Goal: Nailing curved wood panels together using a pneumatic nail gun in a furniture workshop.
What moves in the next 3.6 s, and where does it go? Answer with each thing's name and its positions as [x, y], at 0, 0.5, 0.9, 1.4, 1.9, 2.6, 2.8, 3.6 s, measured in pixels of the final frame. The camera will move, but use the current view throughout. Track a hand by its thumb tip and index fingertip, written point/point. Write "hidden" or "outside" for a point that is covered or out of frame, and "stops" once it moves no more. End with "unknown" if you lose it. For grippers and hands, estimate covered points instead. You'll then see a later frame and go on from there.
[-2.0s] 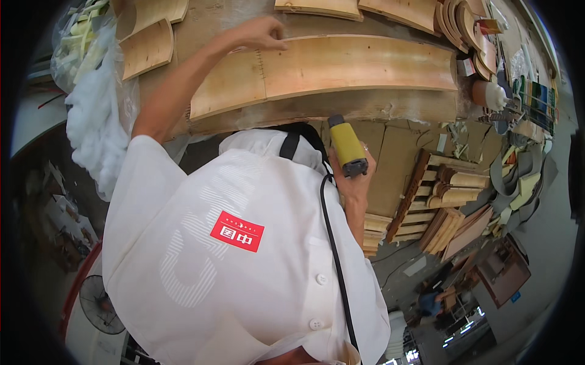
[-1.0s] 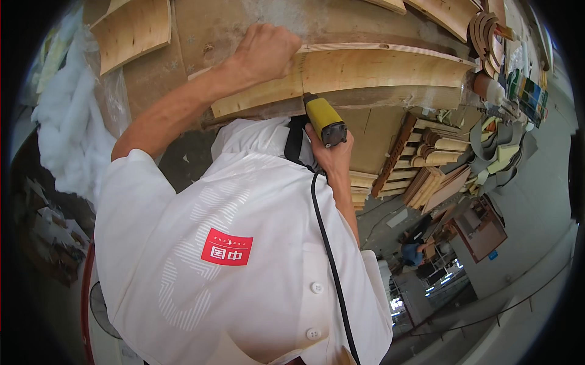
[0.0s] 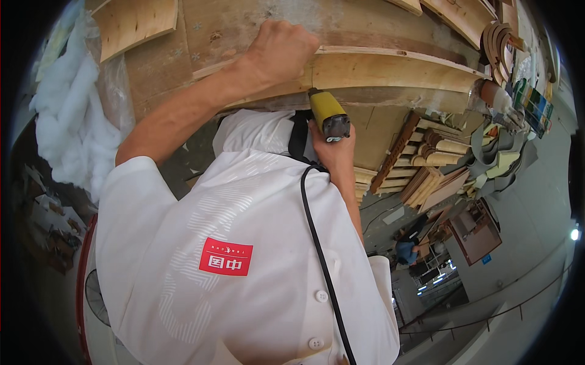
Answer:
yellow pneumatic nail gun: [329, 115] [342, 115] [337, 113] [333, 103] [333, 103] [334, 106] stops
left hand: [299, 56]/[297, 47] [296, 50]/[296, 38] [275, 49]/[266, 31] [249, 69]/[250, 48] stops
right hand: [313, 122]/[322, 114] [320, 121]/[333, 113] [317, 118]/[330, 108] [316, 109]/[329, 101] [314, 109]/[326, 104] [315, 110]/[328, 99] [314, 110]/[327, 99] [313, 115]/[327, 106]

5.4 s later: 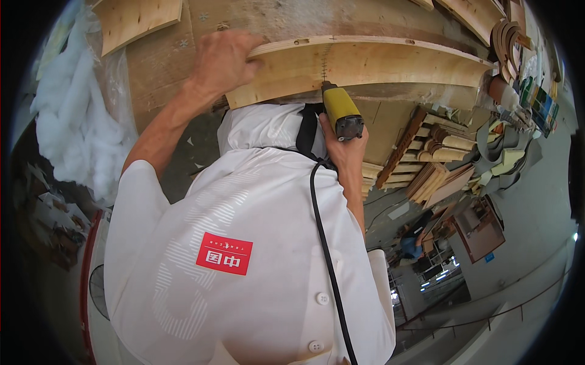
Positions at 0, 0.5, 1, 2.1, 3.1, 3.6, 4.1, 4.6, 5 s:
yellow pneumatic nail gun: [342, 110] [356, 116] [343, 114] [381, 125] [384, 129] [381, 129] [373, 130] [341, 113] [325, 116]
long curved wood panel with stapled seam: [356, 62] [357, 62] [359, 61] [361, 54] [378, 21] [366, 30] [362, 32] [361, 42] [355, 41]
left hand: [259, 63]/[257, 45] [259, 64]/[255, 45] [256, 64]/[253, 45] [290, 83]/[293, 58] [271, 9]/[271, 2] [305, 15]/[264, 7] [245, 10]/outside [241, 71]/[229, 52] [239, 70]/[216, 55]
right hand: [324, 116]/[337, 109] [332, 118]/[345, 113] [324, 120]/[338, 112] [359, 122]/[369, 120] [367, 128]/[380, 124] [365, 128]/[381, 122] [357, 132]/[371, 125] [326, 118]/[338, 108] [311, 121]/[324, 111]

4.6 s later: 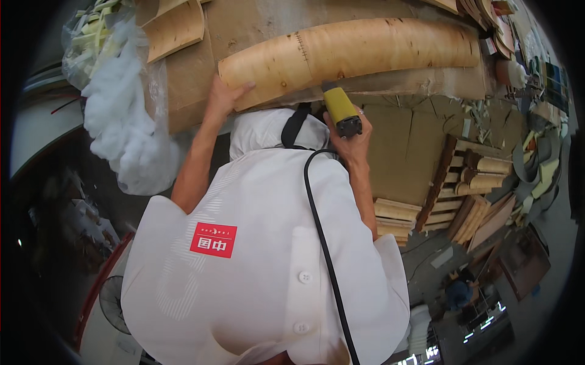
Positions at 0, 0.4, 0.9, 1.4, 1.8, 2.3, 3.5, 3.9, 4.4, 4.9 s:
yellow pneumatic nail gun: [341, 109] [329, 117] [329, 95] [330, 89] [331, 86] [333, 93] [336, 96] [336, 99] stops
left hand: [253, 84]/[245, 71] [253, 85]/[237, 75] [257, 85]/[236, 75] [261, 88]/[238, 79] [262, 89]/[239, 81] [264, 90]/[239, 81] [265, 89]/[242, 80] [264, 87]/[242, 78] stops
right hand: [327, 115]/[338, 105] [316, 123]/[328, 113] [316, 103]/[327, 92] [315, 98]/[325, 88] [314, 95]/[326, 84] [316, 100]/[328, 91] [318, 102]/[330, 96] [319, 104]/[331, 100] stops

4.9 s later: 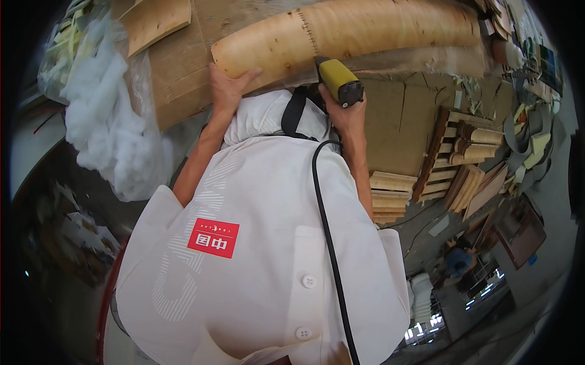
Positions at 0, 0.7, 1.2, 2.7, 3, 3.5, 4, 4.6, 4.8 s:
yellow pneumatic nail gun: [339, 80] [338, 84] [338, 88] [340, 88] [364, 94] [419, 107] [469, 55] [472, 47] [472, 47]
long curved wood panel with stapled seam: [347, 28] [348, 30] [348, 30] [348, 31] [347, 28] [349, 23] [282, 9] [300, 16] [286, 21]
left hand: [260, 69]/[232, 58] [259, 69]/[232, 59] [258, 68]/[233, 57] [261, 66]/[236, 52] [253, 63]/[230, 53] [220, 47]/[216, 46] [95, 113]/[106, 104] [64, 192]/[69, 163] [58, 216]/[63, 178]
right hand: [321, 87]/[332, 82] [321, 90]/[332, 85] [323, 95]/[334, 86] [322, 94]/[333, 86] [344, 97]/[357, 94] [405, 100]/[409, 103] [462, 61]/[469, 60] [457, 14]/[448, 9] [465, 18]/[451, 8]

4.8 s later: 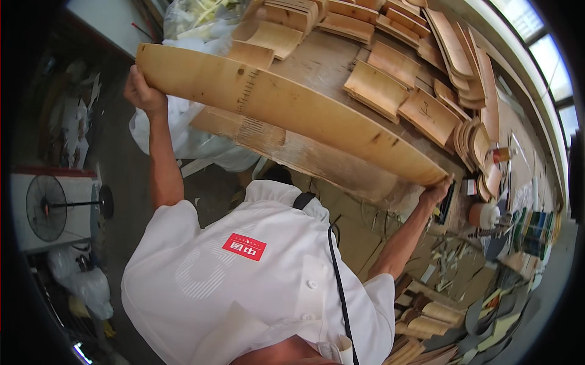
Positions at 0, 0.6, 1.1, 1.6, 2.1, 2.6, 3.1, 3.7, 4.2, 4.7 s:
long curved wood panel with stapled seam: [292, 108] [345, 126] [339, 124] [450, 233] [391, 328] [372, 339] [371, 342] [410, 355] [421, 346] [421, 339]
left hand: [133, 68]/[150, 65] [226, 46]/[248, 44] outside unknown
right hand: [451, 175]/[444, 166] [478, 276]/[473, 243] [391, 287]/[394, 275] [345, 308]/[358, 294] [316, 357]/[321, 360] [326, 359]/[330, 362] outside/[350, 364] [397, 363]/[396, 363] [412, 350]/[411, 351] [412, 343]/[411, 344]

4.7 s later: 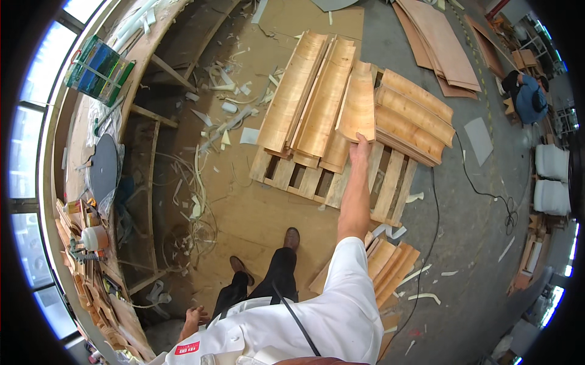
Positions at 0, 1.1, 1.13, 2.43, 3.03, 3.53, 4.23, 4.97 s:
long curved wood panel with stapled seam: [357, 103] [347, 122] [347, 122] hidden hidden hidden hidden hidden
plain curved wood panel: hidden hidden hidden [72, 305] [67, 264] [67, 268] [90, 342] [115, 342]
left hand: [201, 307]/[200, 308] [219, 282]/[222, 284] [221, 280]/[223, 282] [173, 327]/[176, 324] [256, 344]/[259, 345] [217, 347]/[220, 346] [103, 316]/[105, 307] [131, 333]/[128, 324]
right hand: [357, 132]/[364, 127] [312, 259]/[312, 261] [317, 253]/[317, 254] [102, 300]/[101, 296] [80, 260]/[78, 250] [77, 258]/[78, 253] [106, 323]/[104, 318] [127, 326]/[131, 320]

